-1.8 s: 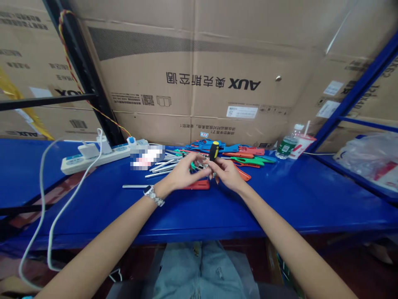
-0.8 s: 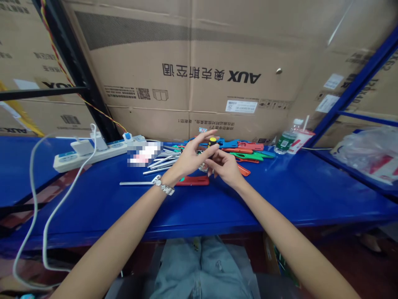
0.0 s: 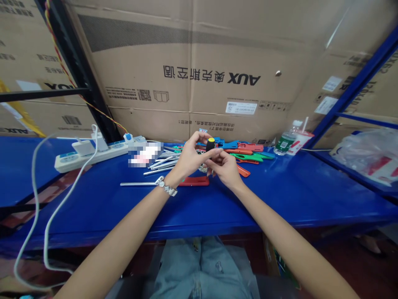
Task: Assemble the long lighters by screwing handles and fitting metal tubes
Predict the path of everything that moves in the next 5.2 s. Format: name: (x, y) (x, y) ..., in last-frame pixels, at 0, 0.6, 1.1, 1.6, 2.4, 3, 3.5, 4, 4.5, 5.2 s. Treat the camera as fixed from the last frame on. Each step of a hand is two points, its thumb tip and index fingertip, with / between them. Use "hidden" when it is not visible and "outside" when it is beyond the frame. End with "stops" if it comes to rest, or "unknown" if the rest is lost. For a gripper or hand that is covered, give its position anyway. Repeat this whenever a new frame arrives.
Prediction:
black and yellow screwdriver: (210, 149) (210, 152) (212, 151) (211, 150) (213, 150) (210, 148) (212, 153) (226, 151) (222, 170) hidden
red long lighter: (188, 182) (188, 182) (188, 182) (188, 182) (188, 182) (188, 182) (188, 182) (188, 182) (197, 183) (188, 181)
left hand: (220, 149)/(213, 140) (218, 146)/(218, 147) (219, 148)/(216, 145) (220, 149)/(214, 144) (218, 148)/(212, 143) (216, 147)/(212, 140) (216, 148)/(213, 145) (209, 173)/(208, 173) (207, 176)/(207, 179) (201, 158)/(198, 161)
right hand: (204, 159)/(209, 160) (203, 162)/(206, 165) (203, 162)/(205, 162) (204, 160)/(208, 159) (202, 161)/(205, 158) (205, 159)/(209, 163) (204, 161)/(205, 162) (216, 155)/(221, 163) (219, 171)/(224, 178) (204, 177)/(207, 172)

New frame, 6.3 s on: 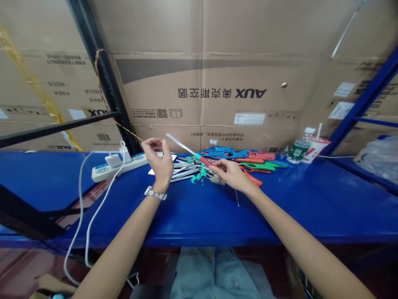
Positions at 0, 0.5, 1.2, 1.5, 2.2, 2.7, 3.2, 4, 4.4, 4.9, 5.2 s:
red long lighter: (208, 164) (222, 180) (227, 180) (225, 184) (225, 196) (227, 196) (231, 188) (227, 180) (204, 158) (205, 154) (207, 155)
small green plastic collar: (197, 156) (202, 156) (209, 156) (206, 156) (191, 148) (182, 150) (192, 156) hidden hidden hidden hidden
left hand: (171, 138)/(166, 139) (201, 147)/(203, 155) (213, 158)/(214, 161) (207, 153)/(206, 158) (192, 144)/(192, 151) (183, 144)/(181, 149) (199, 159)/(197, 154) (205, 151)/(205, 157) (207, 149)/(208, 153) (203, 147)/(203, 152) (203, 147)/(202, 152)
right hand: (208, 166)/(212, 171) (204, 160)/(206, 169) (209, 156)/(210, 168) (209, 159)/(208, 172) (205, 167)/(207, 179) (207, 170)/(210, 181) (217, 160)/(218, 170) (207, 159)/(207, 167) (205, 155)/(204, 157) stops

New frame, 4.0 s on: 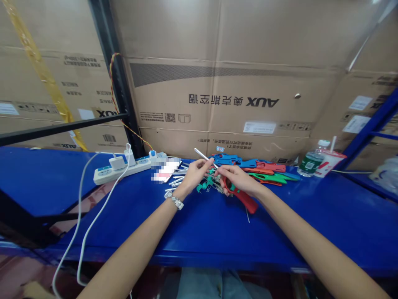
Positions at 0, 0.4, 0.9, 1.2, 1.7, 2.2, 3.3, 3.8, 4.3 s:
red long lighter: (239, 194) (214, 167) (215, 163) (217, 164) (223, 167) (222, 172) (205, 167) (216, 169) (222, 155)
red handle half shell: hidden hidden hidden hidden hidden (216, 156) (220, 155) (221, 163) (223, 153)
left hand: (215, 160)/(214, 166) (217, 158)/(217, 162) (212, 156)/(212, 161) (212, 155)/(211, 161) (210, 155)/(208, 161) (208, 156)/(206, 161) (187, 150)/(192, 154) (202, 150)/(203, 155) (212, 146)/(211, 148)
right hand: (216, 168)/(216, 176) (213, 163)/(211, 165) (212, 165)/(210, 163) (213, 163)/(210, 164) (213, 161)/(210, 164) (212, 155)/(212, 159) (216, 165)/(209, 154) (214, 156)/(210, 153) (218, 158)/(213, 148)

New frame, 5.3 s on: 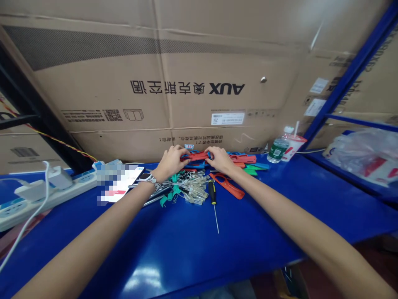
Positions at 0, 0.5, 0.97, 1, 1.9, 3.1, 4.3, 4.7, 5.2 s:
black and yellow screwdriver: (213, 200) (213, 200) (213, 200) (213, 200) (213, 200) (215, 189) (198, 184) stops
green long lighter: (249, 171) (236, 171) (236, 171) (236, 170) (223, 171) (188, 216) (183, 215) (181, 216) (180, 216)
left hand: (189, 160)/(189, 156) (217, 170)/(220, 170) (217, 169)/(220, 170) (217, 168)/(220, 169) (190, 171)/(189, 164) (199, 221)/(194, 212) (197, 219)/(192, 211) stops
right hand: (206, 160)/(203, 154) (248, 171)/(240, 165) (243, 175)/(240, 172) (242, 175)/(240, 172) (226, 178)/(225, 169) (208, 186)/(210, 173) (184, 193)/(193, 188) stops

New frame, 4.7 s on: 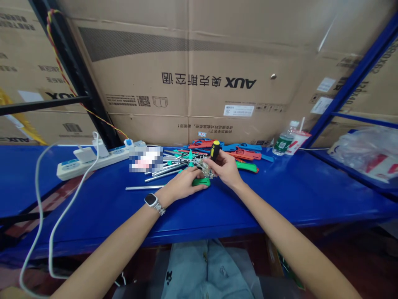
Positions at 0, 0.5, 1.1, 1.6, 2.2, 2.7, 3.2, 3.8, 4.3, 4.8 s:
black and yellow screwdriver: (214, 154) (214, 155) (210, 154) (214, 153) (211, 152) (206, 150) (210, 152) (211, 152) (209, 151) (208, 151)
left hand: (208, 186)/(203, 182) (208, 184)/(202, 180) (208, 184)/(204, 180) (207, 160)/(205, 152) (219, 142)/(215, 139) (216, 142)/(210, 142) (219, 145)/(215, 141) (216, 144)/(215, 144) (216, 144)/(213, 146) (219, 147)/(207, 146)

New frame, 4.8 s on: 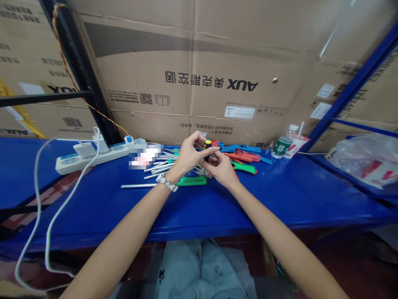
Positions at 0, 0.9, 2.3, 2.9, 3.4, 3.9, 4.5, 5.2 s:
black and yellow screwdriver: (208, 151) (207, 150) (211, 151) (221, 148) (223, 169) (223, 172) (226, 190) (226, 190)
green long lighter: (188, 182) (188, 182) (188, 182) (188, 182) (194, 181) (195, 179) (206, 169) (190, 174)
left hand: (219, 148)/(208, 146) (216, 149)/(204, 146) (217, 150)/(217, 145) (205, 169)/(205, 171) (205, 176)/(205, 179) (207, 173)/(205, 176) (213, 164)/(209, 167) (207, 151)/(202, 156)
right hand: (199, 160)/(205, 161) (199, 161)/(205, 160) (202, 160)/(204, 161) (212, 152)/(211, 156) (221, 169)/(226, 176) (213, 169)/(217, 167) (203, 172)/(207, 169) (205, 151)/(203, 156)

